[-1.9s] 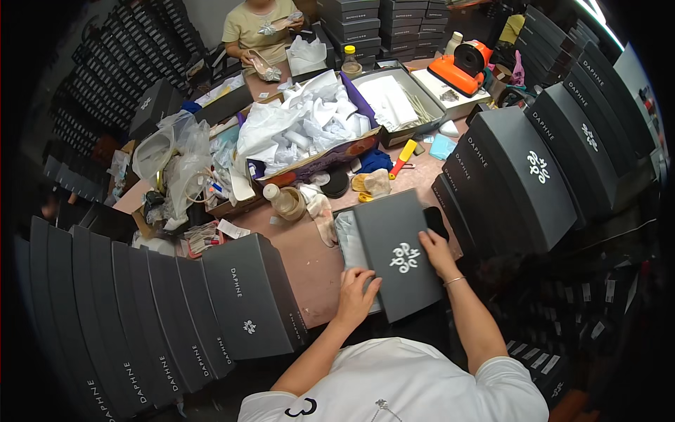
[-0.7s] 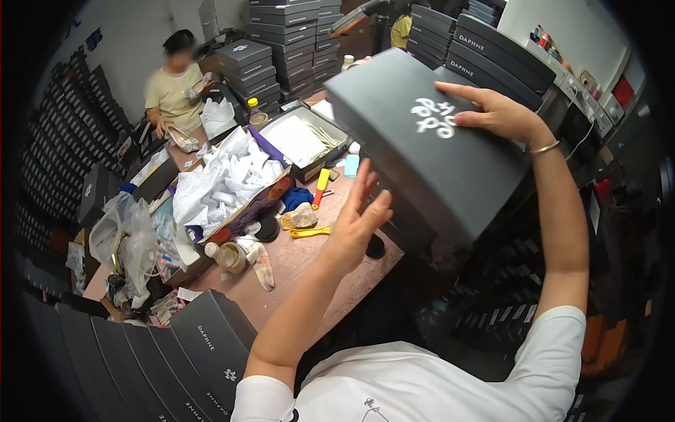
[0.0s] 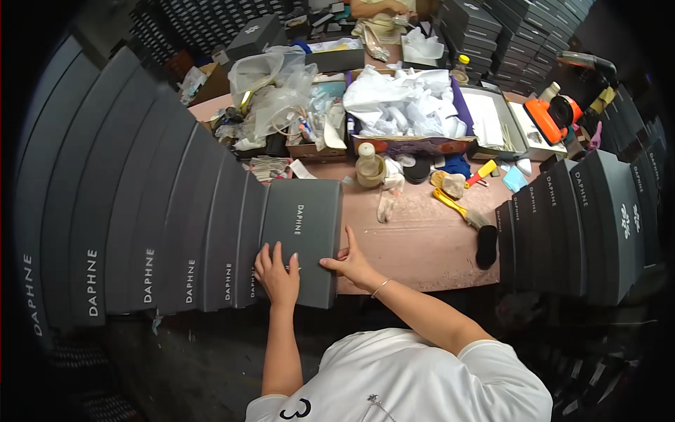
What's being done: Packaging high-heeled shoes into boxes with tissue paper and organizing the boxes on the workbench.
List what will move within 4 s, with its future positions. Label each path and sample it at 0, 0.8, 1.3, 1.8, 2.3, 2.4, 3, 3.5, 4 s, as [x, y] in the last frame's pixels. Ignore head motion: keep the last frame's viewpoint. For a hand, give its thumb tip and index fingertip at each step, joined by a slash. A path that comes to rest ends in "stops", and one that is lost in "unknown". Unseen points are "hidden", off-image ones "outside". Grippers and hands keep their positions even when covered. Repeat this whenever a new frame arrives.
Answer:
gray DAPHNE shoebox lid: [302, 241] [306, 195] [315, 231] stops
gray shoebox base with white interior: [333, 276] [410, 240] stops
black high-heeled shoe: hidden [407, 257] [407, 257] [395, 257] [398, 267] [391, 269] [386, 270] [384, 267] [380, 264]
black high-heeled shoe: hidden [427, 232] [418, 218] hidden hidden hidden hidden [417, 264] [402, 246]
white shoe toe insert: hidden hidden hidden [429, 258] [398, 266] [395, 262] [404, 267] [382, 262] [378, 248]
left hand: [293, 257]/[275, 243] [305, 281]/[276, 235] [379, 253]/[380, 229] [416, 210]/[422, 218] [376, 249]/[394, 244] [366, 249]/[388, 248] [362, 250]/[392, 254] [353, 251]/[370, 245] [361, 252]/[386, 257]
right hand: [321, 260]/[347, 227] [444, 253]/[456, 226] [430, 226]/[428, 206] [429, 253]/[419, 246] [392, 264]/[397, 241] [397, 261]/[402, 237] [399, 269]/[398, 259] [384, 284]/[383, 266] [404, 253]/[409, 238]

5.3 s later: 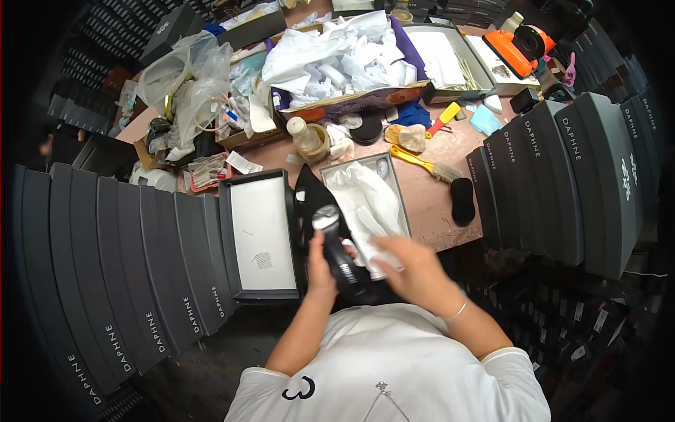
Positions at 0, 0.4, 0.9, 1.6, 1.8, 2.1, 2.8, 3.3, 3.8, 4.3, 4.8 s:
black high-heeled shoe: [340, 253] [326, 265] [329, 236] [435, 197] [418, 164] stops
white tissue paper: [369, 206] [366, 203] [448, 159] [451, 149] stops
white foam wrapping sheet: hidden hidden [370, 220] [370, 220] [369, 222] [374, 221] [402, 217] [404, 212] [378, 219] [368, 229] [262, 213]
left hand: [316, 229]/[339, 231] [296, 238]/[329, 247] [305, 225]/[334, 238] [344, 219]/[344, 201] [346, 214]/[351, 201] [363, 211]/[364, 197] [366, 185]/[354, 165] [344, 225]/[355, 218] [329, 232]/[336, 222] [371, 226]/[359, 200] [246, 211]/[230, 186]
right hand: [378, 258]/[378, 239] [365, 239]/[359, 220] [452, 169]/[454, 153] [434, 210]/[442, 189] [458, 198]/[451, 198] [453, 199]/[448, 200] [446, 211]/[449, 189] [465, 200]/[466, 179] [386, 255]/[378, 212] [374, 222]/[369, 201] [379, 246]/[368, 236]

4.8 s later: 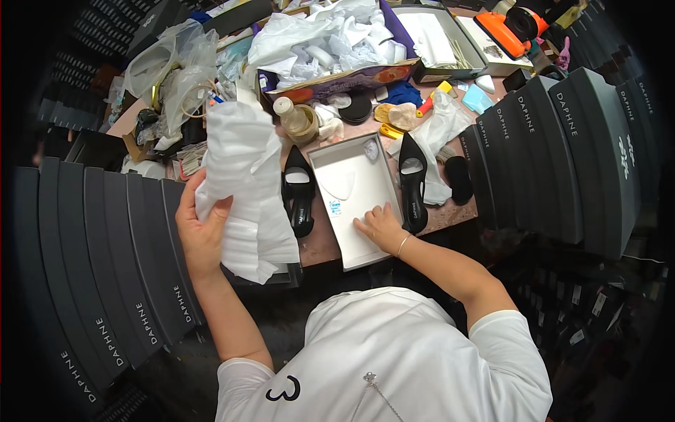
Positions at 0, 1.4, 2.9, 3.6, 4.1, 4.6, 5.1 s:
gray shoebox base with white interior: [358, 202] [358, 202] [358, 202] [358, 202] [358, 202] [374, 196] [347, 190]
white foam wrapping sheet: [245, 193] [357, 185] [383, 200] [365, 208] [379, 204] [380, 197] [337, 195]
translucent white toe pad: [339, 183] [422, 211] hidden hidden hidden [381, 223] [352, 229]
crumpled white paper wad: [371, 151] [371, 151] [371, 151] [371, 151] [371, 151] [371, 151] [335, 181]
thin black shoe strap: [386, 182] [386, 182] [386, 182] [386, 182] [386, 182] [386, 182] [357, 170]
left hand: [230, 193]/[213, 170] [365, 213]/[354, 185] [366, 229]/[345, 204] [301, 236]/[296, 232] [352, 215]/[340, 202] [347, 207]/[331, 196] [303, 225]/[291, 187]
right hand: [371, 227]/[359, 217] [416, 214]/[406, 172] [356, 229]/[352, 209] [349, 239]/[343, 214] [357, 248]/[350, 233] [398, 208]/[412, 177] [386, 191]/[376, 175]

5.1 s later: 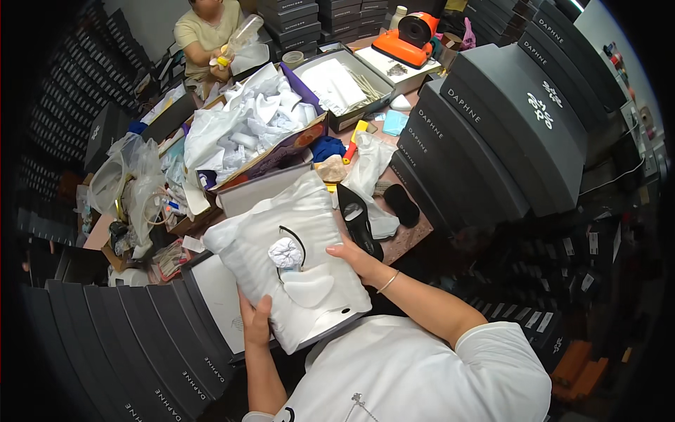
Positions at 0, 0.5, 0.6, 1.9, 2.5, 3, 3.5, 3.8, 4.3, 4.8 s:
gray shoebox base with white interior: [293, 258] [333, 246] [331, 244] [322, 250] stops
black high-heeled shoe: [356, 222] [356, 222] [356, 222] [315, 290] [299, 295] [295, 298] [308, 301] [309, 304] [317, 295] [303, 296]
white foam wrapping sheet: [290, 264] [329, 247] [329, 247] [313, 246] stops
translucent white toe pad: [309, 289] [348, 261] [345, 264] hidden hidden hidden [309, 283] [304, 288] [307, 285] [295, 281]
crumpled white paper wad: [285, 252] [330, 237] [330, 237] hidden [311, 247] stops
crumpled white paper wad: hidden hidden hidden [316, 264] [300, 229] stops
thin black shoe strap: [296, 238] [330, 231] [335, 230] hidden [308, 255] stops
left hand: [268, 297]/[251, 268] [318, 268]/[311, 263] [317, 271]/[297, 267] [297, 273]/[329, 271] [277, 296]/[308, 295] [277, 293]/[307, 289] [288, 290]/[313, 285] [301, 295]/[312, 291] [305, 294]/[324, 296] [281, 297]/[312, 297]
right hand: [327, 247]/[320, 234] [348, 234]/[358, 220] [359, 238]/[367, 222] [326, 263]/[328, 258] [329, 271]/[328, 265] [334, 263]/[317, 254] [319, 288]/[310, 280] [303, 284]/[294, 277] [311, 275]/[281, 251] [313, 236]/[308, 223]

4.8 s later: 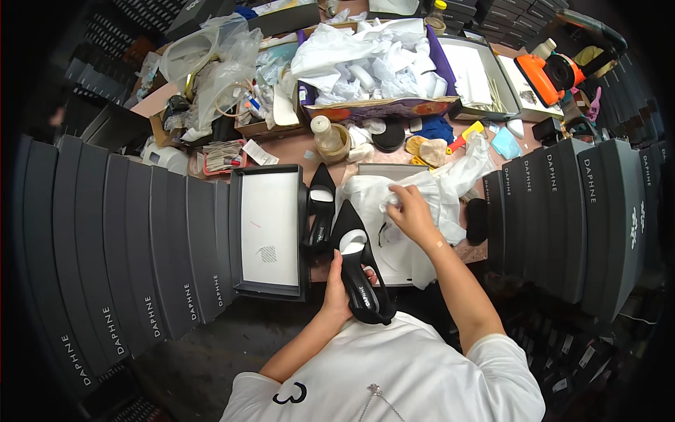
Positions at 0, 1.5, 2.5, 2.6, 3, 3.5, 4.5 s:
black high-heeled shoe: [321, 207] [335, 213] [344, 245] [354, 249] [359, 266] [346, 260] [356, 265]
black high-heeled shoe: [359, 262] [441, 199] stops
white shoe toe insert: [321, 195] [331, 196] [337, 229] hidden hidden hidden hidden
translucent white toe pad: hidden [393, 237] [362, 249] [355, 241] [347, 250] [341, 240] [350, 242]
crumpled white paper wad: [392, 218] [392, 218] [392, 218] [392, 218] [392, 218] [385, 221] [349, 256]
left hand: [332, 250]/[360, 264] [335, 218]/[318, 211] [332, 239]/[357, 238] [342, 245]/[353, 236] [331, 257]/[362, 250] [327, 253]/[356, 255] [333, 257]/[361, 255]
right hand: [391, 206]/[392, 190] [390, 261]/[388, 256] [376, 257]/[368, 239] [375, 246]/[369, 232] [357, 241]/[333, 222] [380, 230]/[374, 195] [358, 269]/[357, 253]

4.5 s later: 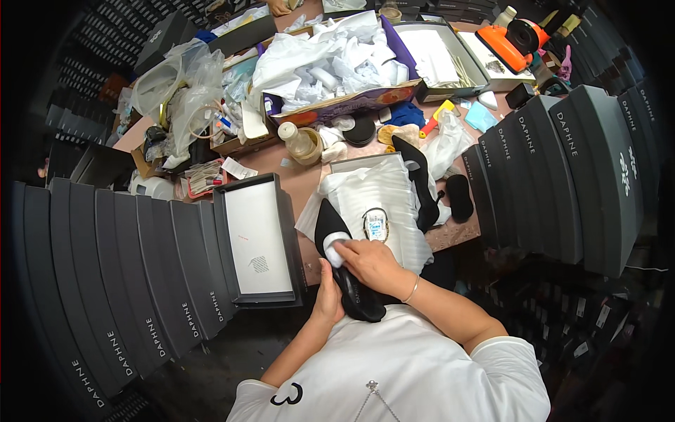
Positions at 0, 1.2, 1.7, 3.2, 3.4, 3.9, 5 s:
black high-heeled shoe: [345, 262] [314, 221] stops
crumpled white paper wad: [335, 254] [315, 209] stops
thin black shoe strap: [376, 210] [403, 221] [410, 155] [553, 288] [552, 308] [557, 332] [471, 294]
small metal snips: hidden hidden [432, 139] [448, 274] [445, 287] [452, 300] [419, 264]
left hand: [320, 257]/[348, 251] [374, 245]/[378, 239] [380, 231]/[382, 233] [430, 266]/[433, 269] [439, 281]/[439, 286] [445, 297]/[445, 299] [395, 250]/[400, 251]
right hand: [346, 266]/[342, 250] [379, 247]/[378, 244] [433, 143]/[431, 140] [450, 281]/[442, 279] [447, 294]/[439, 291] [456, 306]/[448, 303] [414, 268]/[413, 268]

